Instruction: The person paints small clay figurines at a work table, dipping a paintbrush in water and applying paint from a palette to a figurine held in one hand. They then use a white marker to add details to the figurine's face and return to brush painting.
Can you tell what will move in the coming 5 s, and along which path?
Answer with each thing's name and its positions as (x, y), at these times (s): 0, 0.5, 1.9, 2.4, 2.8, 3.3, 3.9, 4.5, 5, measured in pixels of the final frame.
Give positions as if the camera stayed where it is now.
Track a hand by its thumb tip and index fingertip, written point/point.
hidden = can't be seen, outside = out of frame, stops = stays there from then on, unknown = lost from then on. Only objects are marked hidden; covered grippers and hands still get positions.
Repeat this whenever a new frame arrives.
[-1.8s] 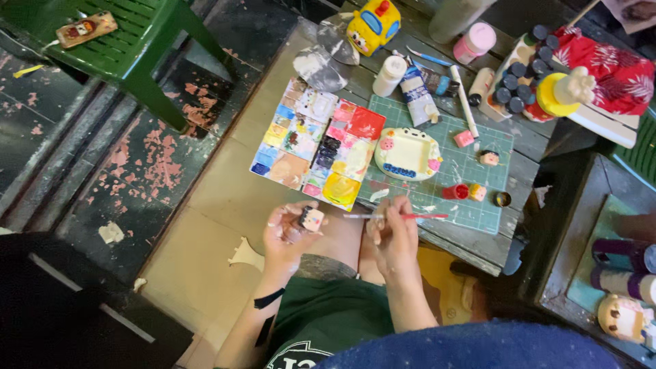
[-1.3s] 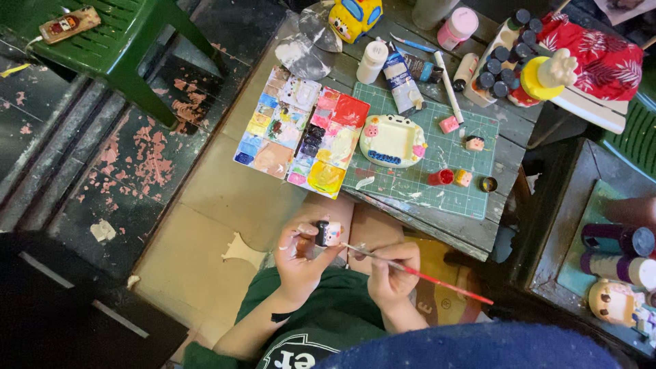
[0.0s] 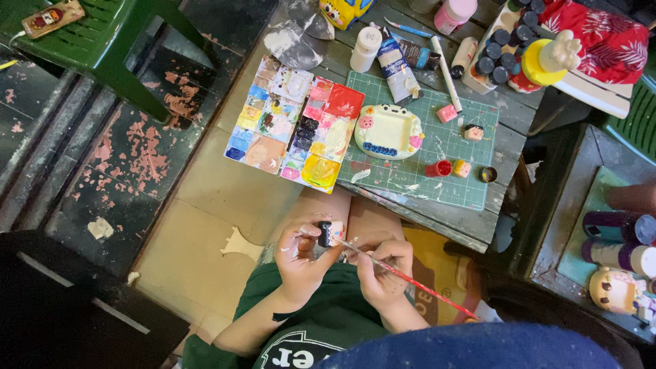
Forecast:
red-handled paintbrush: (407, 279) (410, 279) (431, 265) (426, 249) (426, 245) (418, 249) (419, 254) (451, 252) (497, 270)
black-haired clay head figurine: (330, 234) (329, 233) (328, 229) (333, 227) (337, 230) (338, 231) (339, 230) (337, 225) (371, 219)
left hand: (341, 246)/(317, 232) (340, 247)/(316, 233) (338, 246)/(313, 228) (336, 247)/(321, 222) (333, 245)/(327, 219) (335, 248)/(328, 223) (335, 247)/(329, 223) (333, 244)/(327, 220) (349, 234)/(351, 210)
right hand: (363, 254)/(378, 252) (364, 255)/(378, 253) (397, 245)/(411, 245) (394, 234)/(398, 233) (395, 235)/(396, 236) (380, 237)/(383, 238) (380, 240)/(383, 239) (420, 228)/(423, 230) (494, 250)/(495, 244)

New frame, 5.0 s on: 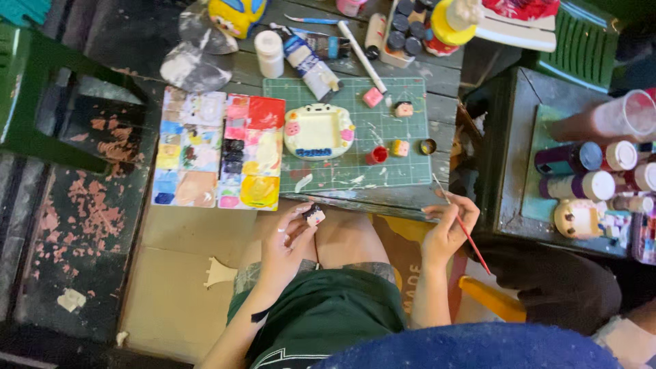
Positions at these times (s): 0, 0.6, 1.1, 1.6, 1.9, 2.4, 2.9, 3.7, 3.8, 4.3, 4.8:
red-handled paintbrush: (461, 223) (442, 229) (431, 234) (427, 205) (411, 132) (416, 206) (345, 243) (435, 231) (440, 247) (396, 268) (391, 255)
black-haired clay head figurine: (314, 215) (344, 205) (344, 188) (343, 182) stops
black-haired clay head figurine: (403, 109) (403, 109) (403, 109) (403, 109) (403, 119) (398, 178) (306, 232) (304, 223) (308, 224) (312, 234) (315, 236)
left hand: (312, 230)/(308, 206) (331, 220)/(329, 198) (327, 205)/(322, 184) (310, 225)/(301, 204) (297, 225)/(288, 205) (318, 232)/(320, 216) (286, 231)/(295, 218) (289, 231)/(297, 210) (293, 233)/(301, 212) (297, 241)/(308, 221) (299, 244)/(311, 220)
right hand: (454, 206)/(454, 200) (422, 211)/(427, 212) (414, 215)/(421, 213) (418, 171)/(430, 167) (390, 132)/(411, 119) (379, 192)/(410, 189) (309, 249)/(328, 229) (421, 205)/(422, 199) (425, 217)/(417, 206) (376, 261)/(373, 255) (374, 246)/(368, 249)

